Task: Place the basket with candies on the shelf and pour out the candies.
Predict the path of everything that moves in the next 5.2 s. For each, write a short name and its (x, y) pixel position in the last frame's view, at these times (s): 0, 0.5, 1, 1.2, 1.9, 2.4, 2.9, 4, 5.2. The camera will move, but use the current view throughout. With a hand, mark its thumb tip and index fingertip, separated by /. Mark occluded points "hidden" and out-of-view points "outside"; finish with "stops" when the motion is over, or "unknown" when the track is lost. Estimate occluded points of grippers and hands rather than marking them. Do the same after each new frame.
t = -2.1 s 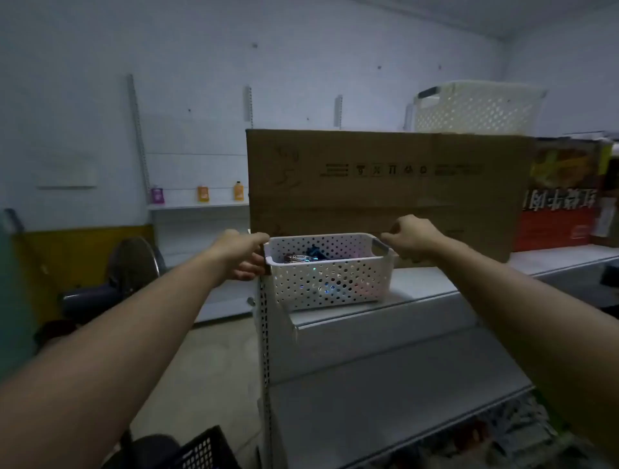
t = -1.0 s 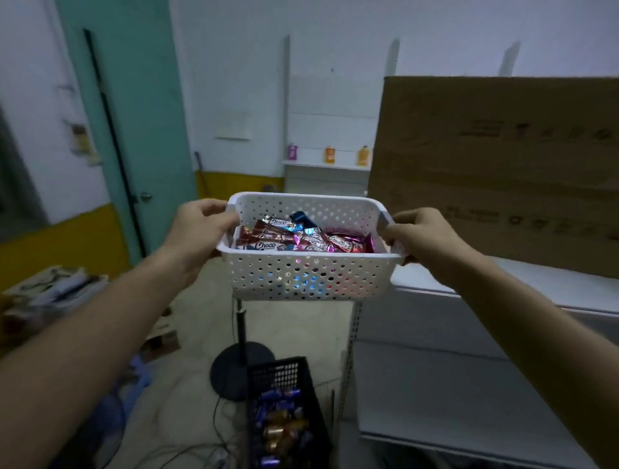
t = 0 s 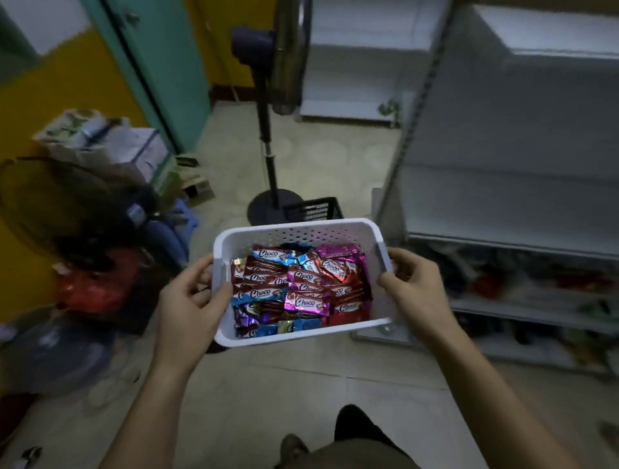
white perforated basket: (302, 281) (490, 356) outside outside outside outside hidden hidden hidden
heap of assorted wrapped candies: (300, 290) (478, 360) outside outside outside outside outside hidden hidden
left hand: (228, 284)/(225, 257) (417, 312)/(433, 282) (537, 423)/(592, 417) outside outside outside unknown
right hand: (378, 272)/(372, 251) (592, 416)/(597, 389) outside outside unknown

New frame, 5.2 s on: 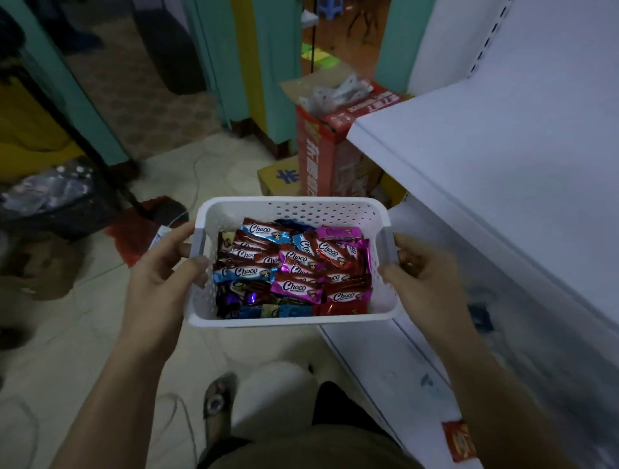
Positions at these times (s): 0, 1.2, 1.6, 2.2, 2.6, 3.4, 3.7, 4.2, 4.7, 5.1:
white perforated basket: (293, 261) outside outside outside outside outside outside outside outside outside
heap of assorted wrapped candies: (292, 271) outside outside outside outside outside (607, 189) (595, 201) (571, 214) (571, 214)
left hand: (206, 259)/(207, 220) outside outside outside outside (606, 100)/outside (600, 102)/outside (613, 77)/outside outside outside
right hand: (379, 261)/(370, 245) outside outside outside outside outside outside outside outside outside

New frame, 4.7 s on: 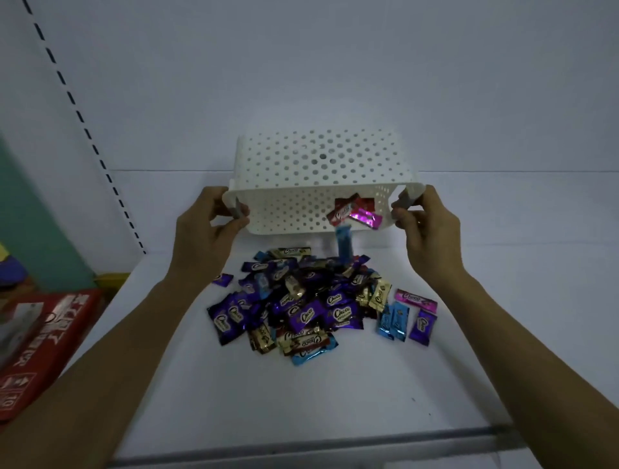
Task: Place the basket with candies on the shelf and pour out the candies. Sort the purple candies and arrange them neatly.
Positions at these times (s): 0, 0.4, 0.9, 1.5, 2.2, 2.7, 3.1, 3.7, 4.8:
white perforated basket: (322, 181) (349, 185) (519, 231) outside outside outside outside hidden hidden
heap of assorted wrapped candies: (311, 304) (311, 304) (311, 304) (311, 304) (311, 304) (311, 304) (311, 304) (301, 305) (361, 324)
left hand: (243, 219)/(238, 204) (280, 215)/(281, 194) (513, 198)/(514, 169) outside outside (574, 247)/(560, 218) (408, 254)/(373, 228) (268, 283)/(270, 256) (335, 294)/(339, 273)
right hand: (403, 207)/(402, 199) (443, 215)/(445, 206) outside outside outside outside (478, 266)/(470, 249) (323, 266)/(309, 245) (388, 282)/(375, 271)

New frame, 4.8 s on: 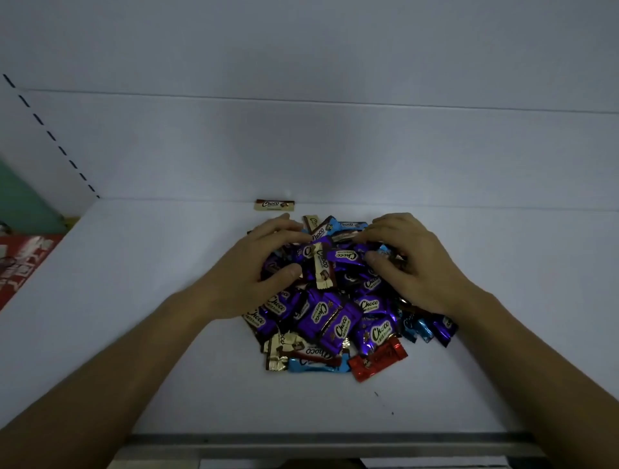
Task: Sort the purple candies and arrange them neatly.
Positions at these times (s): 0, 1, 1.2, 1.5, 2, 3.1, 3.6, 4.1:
purple Choco candy: hidden (275, 301) (260, 266) (187, 210) (154, 201) (155, 206) stops
purple Choco candy: (346, 255) (338, 229) (313, 205) (257, 195) (186, 202) stops
purple Choco candy: hidden (251, 239) (251, 239) (251, 239) (251, 239) (252, 242) (233, 254) (229, 261)
purple Choco candy: hidden hidden hidden (265, 265) (265, 265) (265, 265) (274, 269) (272, 254)
left hand: (300, 262)/(311, 235) (265, 292)/(271, 278) (246, 259)/(256, 257) (171, 211)/(180, 213) (143, 207)/(144, 206) (244, 252)/(261, 222) (235, 267)/(252, 243) (211, 266)/(218, 261)
right hand: (368, 250)/(356, 235) (346, 237)/(341, 216) (329, 203)/(316, 193) (279, 192)/(267, 192) (206, 197)/(212, 214) (256, 269)/(268, 256) (273, 277)/(279, 256) (285, 249)/(281, 237)

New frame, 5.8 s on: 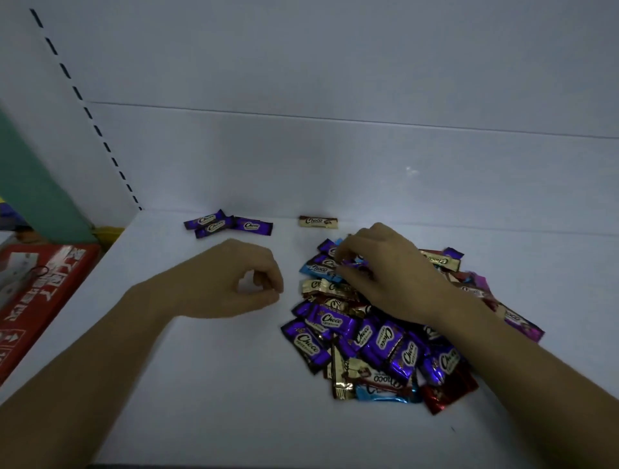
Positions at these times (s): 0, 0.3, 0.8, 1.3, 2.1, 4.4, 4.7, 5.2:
purple Choco candy: (307, 344) (307, 346) (294, 346) (271, 311) (208, 223) hidden hidden hidden
purple Choco candy: (332, 320) (332, 320) (335, 318) (334, 284) (247, 219) (254, 220) stops
purple Choco candy: hidden hidden hidden (317, 321) (317, 321) (264, 274) (217, 240) (216, 236)
purple Choco candy: hidden hidden hidden hidden hidden (329, 237) (261, 212) (253, 231)
left hand: (277, 296)/(281, 291) (295, 344)/(311, 319) (288, 340)/(304, 322) (266, 311)/(274, 297) (211, 232)/(208, 224) (270, 281)/(263, 266) (221, 248)/(207, 240) (223, 245)/(214, 232)
right hand: (338, 268)/(337, 258) (331, 293)/(340, 289) (334, 332)/(340, 309) (336, 295)/(341, 278) (243, 220)/(262, 214) (340, 242)/(337, 237) (270, 211)/(280, 217) (278, 205)/(278, 208)

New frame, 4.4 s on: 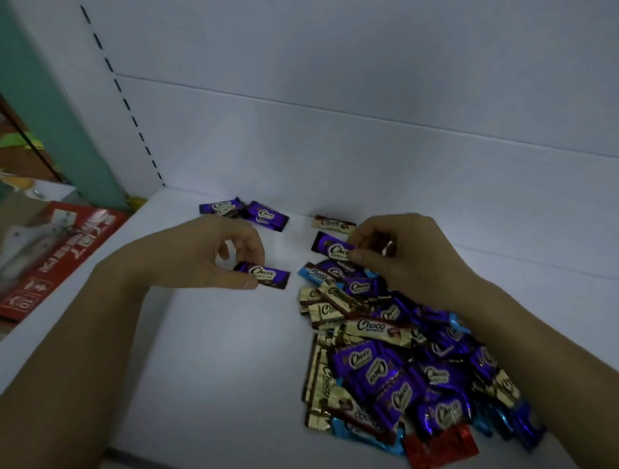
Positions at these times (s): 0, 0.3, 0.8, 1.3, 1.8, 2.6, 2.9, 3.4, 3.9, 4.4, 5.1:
purple Choco candy: (262, 275) (226, 230) (227, 225) (228, 228) (228, 228) (228, 228) (228, 228) hidden hidden hidden hidden
purple Choco candy: (335, 249) (273, 208) (262, 227) stops
purple Choco candy: hidden (347, 262) (347, 262) (347, 262) (347, 262) (347, 269) (336, 265) (238, 218) (220, 217) (223, 219) (227, 222)
purple Choco candy: (361, 287) (361, 287) (361, 287) (361, 287) (361, 287) (372, 291) (382, 287) (309, 223) (257, 215) (259, 217) (263, 220)
left hand: (266, 283)/(263, 266) (228, 239)/(216, 227) (233, 235)/(226, 220) (306, 273)/(316, 237) (299, 266)/(341, 242) (326, 275)/(336, 273) (327, 277)/(332, 253) (238, 232)/(237, 211) (218, 230)/(216, 211) (286, 245)/(290, 223) (316, 277)/(339, 262)
right hand: (349, 254)/(346, 248) (284, 207)/(294, 214) (295, 201)/(296, 204) (390, 268)/(386, 233) (367, 286)/(364, 260) (372, 298)/(376, 283) (380, 297)/(381, 279) (312, 231)/(321, 227) (258, 216)/(271, 211) (363, 250)/(355, 221) (401, 289)/(385, 267)

